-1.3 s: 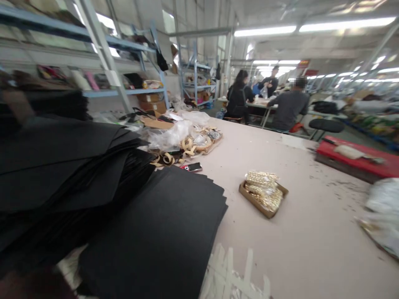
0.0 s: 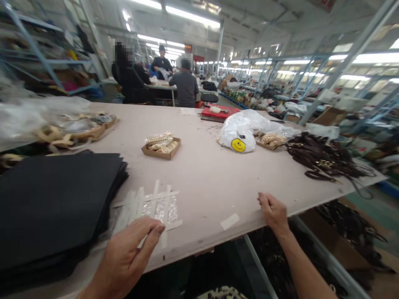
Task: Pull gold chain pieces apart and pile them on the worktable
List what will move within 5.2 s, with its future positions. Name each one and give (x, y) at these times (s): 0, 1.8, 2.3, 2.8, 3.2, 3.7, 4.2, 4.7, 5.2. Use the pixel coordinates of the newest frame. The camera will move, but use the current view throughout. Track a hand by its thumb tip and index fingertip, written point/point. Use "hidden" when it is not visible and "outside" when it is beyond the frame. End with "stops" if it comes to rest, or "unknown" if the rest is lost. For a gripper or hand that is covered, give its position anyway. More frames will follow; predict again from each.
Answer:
small clear plastic bag: hidden hidden hidden hidden hidden hidden (166, 141) (164, 132) (183, 169)
bunch of small gold metal pieces: hidden hidden hidden hidden hidden hidden hidden (164, 132) (183, 169)

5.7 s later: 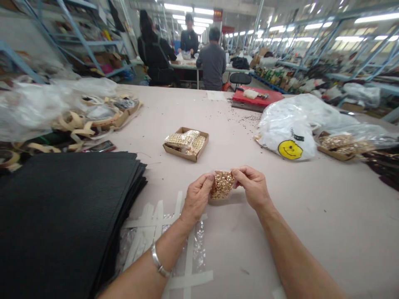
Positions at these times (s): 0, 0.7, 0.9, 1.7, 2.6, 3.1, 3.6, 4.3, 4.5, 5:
small clear plastic bag: (222, 184) (222, 196) (225, 204) (226, 215) (223, 199) (227, 194) (224, 189) (227, 209) (226, 218) (226, 201)
bunch of small gold metal pieces: (222, 185) (221, 197) (223, 204) (223, 216) (223, 199) (226, 195) (224, 190) (226, 210) (223, 219) (226, 201)
left hand: (214, 175)/(219, 176) (219, 181)/(222, 189) (222, 185)/(223, 196) (228, 194)/(227, 205) (219, 186)/(219, 196) (219, 181)/(223, 180) (225, 184)/(231, 179) (227, 192)/(225, 205) (227, 197)/(228, 208) (221, 186)/(219, 198)
right hand: (233, 171)/(232, 177) (232, 183)/(235, 188) (230, 187)/(238, 196) (223, 195)/(238, 206) (219, 177)/(226, 192) (226, 171)/(230, 186) (236, 172)/(236, 172) (227, 190)/(238, 200) (225, 194)/(239, 209) (221, 178)/(230, 191)

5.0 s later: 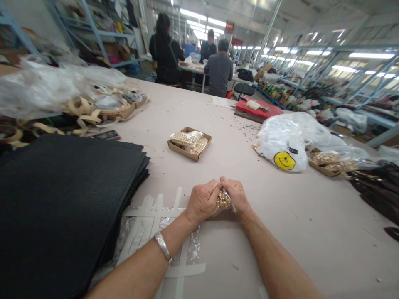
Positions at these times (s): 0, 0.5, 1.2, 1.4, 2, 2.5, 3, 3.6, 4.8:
small clear plastic bag: (224, 200) (219, 195) (241, 202) (238, 197) (237, 180) (245, 178) (247, 178) (244, 177) (260, 169)
bunch of small gold metal pieces: (223, 200) (219, 195) (239, 205) (237, 202) (237, 182) (245, 179) (247, 180) (241, 179) (236, 176)
left hand: (220, 185)/(217, 197) (215, 183)/(214, 193) (237, 183)/(235, 183) (243, 190)/(237, 179) (233, 171)/(231, 167) (240, 175)/(237, 168) (244, 190)/(240, 174) (247, 185)/(239, 177) (240, 185)/(238, 170)
right hand: (221, 178)/(227, 192) (220, 174)/(223, 188) (245, 166)/(237, 179) (247, 164)/(240, 176) (241, 176)/(240, 167) (251, 176)/(248, 171) (253, 174)/(252, 168) (249, 174)/(249, 164) (271, 166)/(265, 165)

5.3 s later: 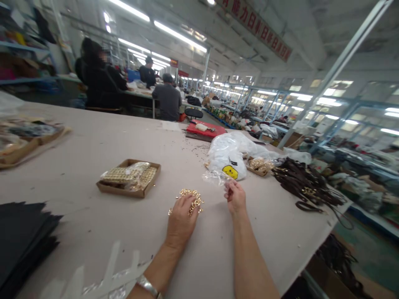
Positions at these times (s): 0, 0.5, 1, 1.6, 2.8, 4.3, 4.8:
small clear plastic bag: (216, 178) (264, 196) stops
white plastic bag with yellow smiley: (227, 159) (227, 159) (227, 159) (227, 159) (227, 159) (226, 159) (219, 156)
left hand: (195, 206)/(196, 199) (205, 217)/(208, 215) (172, 201)/(160, 193) (169, 206)/(156, 195) (192, 203)/(192, 195) (177, 202)/(180, 198) (179, 204)/(182, 197)
right hand: (228, 180)/(229, 181) (239, 182)/(234, 182) (169, 190)/(164, 185) (161, 191)/(156, 192) (187, 185)/(185, 181) (230, 178)/(244, 167) (214, 175)/(228, 163)

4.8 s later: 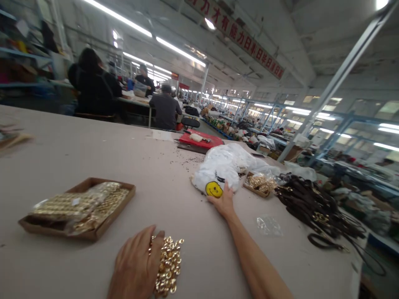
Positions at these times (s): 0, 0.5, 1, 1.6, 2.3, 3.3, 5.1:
clear packet of gold pieces in rows: (65, 204) (65, 204) (65, 204) (65, 204) (65, 204) (65, 204) outside
white plastic bag with yellow smiley: (216, 174) (205, 172) (194, 169) (194, 169) (192, 168) (197, 172) (197, 172)
left hand: (154, 249)/(162, 236) (157, 246)/(160, 235) (156, 240)/(159, 234) (157, 239)/(159, 233) (159, 240)/(161, 234) (154, 245)/(159, 237) outside
right hand: (209, 198)/(227, 182) (180, 182)/(198, 172) (176, 196)/(176, 185) (193, 186)/(193, 184) (195, 176)/(195, 173) (117, 201)/(122, 185) outside

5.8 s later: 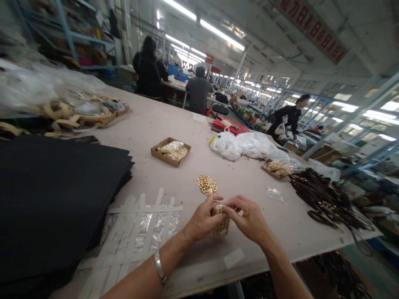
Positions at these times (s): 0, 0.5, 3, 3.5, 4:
left hand: (226, 215)/(223, 201) (226, 218)/(226, 200) (219, 217)/(226, 210) unknown
right hand: (226, 208)/(222, 208) (230, 211)/(222, 206) (226, 222)/(222, 209) unknown

